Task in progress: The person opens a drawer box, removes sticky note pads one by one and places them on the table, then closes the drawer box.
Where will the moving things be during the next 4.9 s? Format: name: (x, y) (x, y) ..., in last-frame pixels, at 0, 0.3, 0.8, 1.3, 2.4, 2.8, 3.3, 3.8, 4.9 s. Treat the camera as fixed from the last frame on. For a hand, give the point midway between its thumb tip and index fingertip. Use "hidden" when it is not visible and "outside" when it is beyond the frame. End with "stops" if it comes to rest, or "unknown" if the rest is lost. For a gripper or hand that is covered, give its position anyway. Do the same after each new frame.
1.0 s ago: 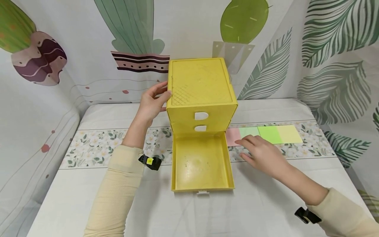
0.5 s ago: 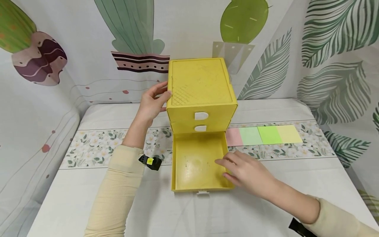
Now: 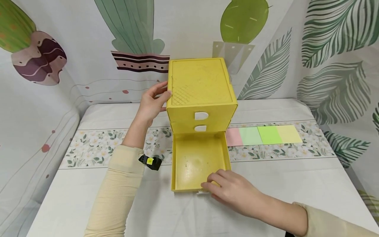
yellow plastic drawer: (201, 163) (201, 163) (201, 163) (202, 163) (203, 159) (202, 155) (202, 150) (201, 144) (200, 137)
right hand: (209, 190) (203, 196) (204, 197) (201, 197) (204, 185) (204, 177) (204, 166) (204, 156) (200, 137)

